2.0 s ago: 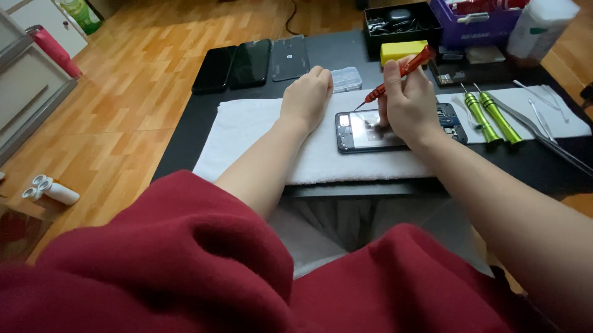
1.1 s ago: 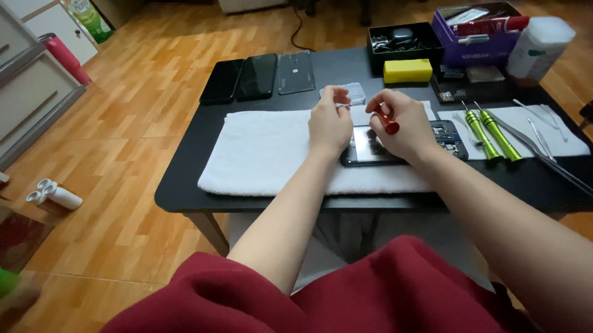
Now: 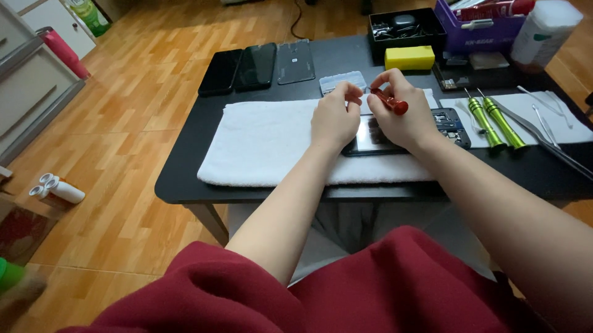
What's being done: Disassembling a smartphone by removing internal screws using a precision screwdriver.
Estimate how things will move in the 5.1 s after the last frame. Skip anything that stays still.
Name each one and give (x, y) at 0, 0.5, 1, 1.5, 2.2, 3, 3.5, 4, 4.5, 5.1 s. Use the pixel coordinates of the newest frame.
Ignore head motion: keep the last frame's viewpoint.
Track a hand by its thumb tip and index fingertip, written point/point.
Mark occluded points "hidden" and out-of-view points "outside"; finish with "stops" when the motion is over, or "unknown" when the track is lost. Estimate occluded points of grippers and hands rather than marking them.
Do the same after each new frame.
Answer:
red precision screwdriver: (389, 101) (385, 104) (384, 100) (387, 92) (400, 76) (394, 82) (392, 80) (366, 77) (363, 80) (348, 83)
left hand: (350, 104)/(360, 94) (351, 105)/(362, 96) (353, 103)/(362, 97) (352, 101)/(360, 97) (351, 101)/(359, 95) (339, 115)/(353, 101) (338, 108)/(348, 103) (334, 110)/(345, 107) stops
right hand: (370, 97)/(373, 86) (370, 103)/(370, 91) (370, 102)/(367, 92) (369, 99)/(367, 91) (380, 73)/(380, 88) (370, 80)/(373, 97) (367, 80)/(372, 99) (345, 82)/(351, 100) (342, 88)/(347, 102) (329, 96)/(343, 104)

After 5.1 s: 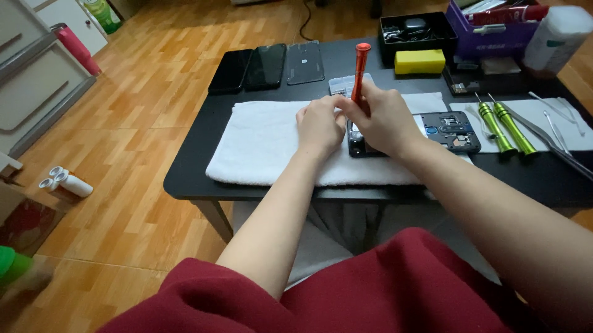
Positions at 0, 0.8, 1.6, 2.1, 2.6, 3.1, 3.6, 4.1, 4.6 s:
red precision screwdriver: (358, 85) (344, 89) (352, 84) (348, 89) (353, 83) (362, 86) (356, 88) (347, 83) (366, 84)
right hand: (339, 98)/(352, 106) (335, 107)/(342, 113) (338, 99)/(343, 99) (338, 108)/(350, 106) (346, 103)/(345, 98) (360, 108)/(348, 104) (340, 105)/(346, 106) (342, 107)/(342, 99) (353, 110)/(353, 91)

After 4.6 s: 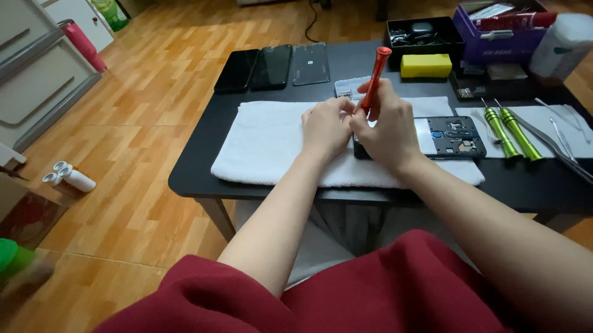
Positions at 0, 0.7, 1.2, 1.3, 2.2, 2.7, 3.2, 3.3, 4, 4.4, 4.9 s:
right hand: (358, 112)/(359, 93) (349, 104)/(359, 109) (347, 102)/(356, 95) (349, 101)/(355, 94) (354, 106)/(355, 101) (359, 105)/(367, 64) (346, 105)/(354, 101) (347, 106)/(355, 100) (355, 107)/(361, 100) (349, 105)/(353, 101) (357, 102)/(367, 70)

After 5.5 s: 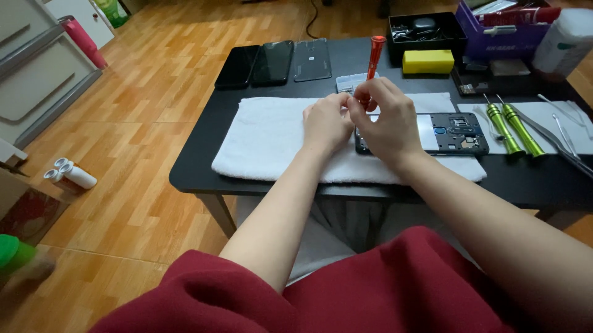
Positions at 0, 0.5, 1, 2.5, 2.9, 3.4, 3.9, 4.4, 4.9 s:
red precision screwdriver: (370, 77) (362, 78) (364, 78) (371, 79) (371, 81) (366, 80) (372, 84) (368, 79) (378, 90)
left hand: (351, 110)/(358, 110) (350, 111)/(355, 106) (352, 112)/(356, 105) (350, 111)/(357, 108) (351, 111)/(357, 107) (353, 109)/(356, 103) (352, 110)/(354, 98) (352, 108)/(356, 100) (350, 110)/(356, 102)
right hand: (353, 98)/(354, 100) (355, 102)/(361, 90) (355, 100)/(358, 82) (360, 97)/(370, 95) (358, 101)/(374, 80) (356, 102)/(367, 86) (360, 99)/(362, 98) (363, 98)/(365, 71) (369, 106)/(363, 104)

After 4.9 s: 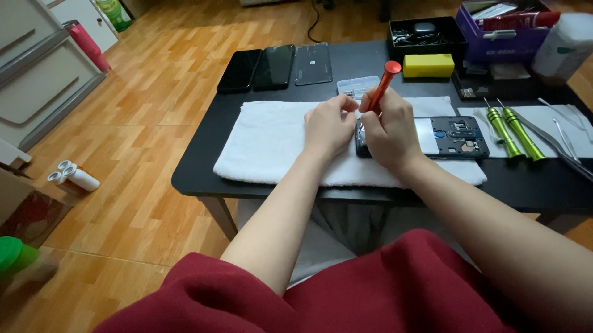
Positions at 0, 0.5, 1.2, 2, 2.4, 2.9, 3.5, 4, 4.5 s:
right hand: (370, 109)/(364, 108) (362, 88)/(364, 102) (364, 91)/(369, 76) (359, 101)/(363, 102) (362, 88)/(364, 101) (366, 89)/(368, 82) (369, 93)/(365, 88) (355, 99)/(364, 105) (356, 95)/(364, 92)

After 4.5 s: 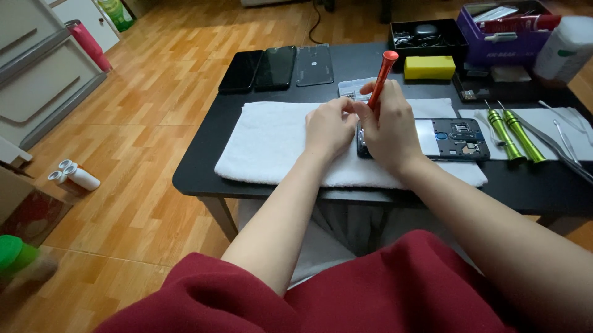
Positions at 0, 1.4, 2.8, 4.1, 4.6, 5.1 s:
right hand: (357, 96)/(365, 94) (358, 97)/(366, 97) (359, 106)/(367, 108) (363, 94)/(377, 80) (362, 93)/(371, 92) (365, 93)/(373, 91)

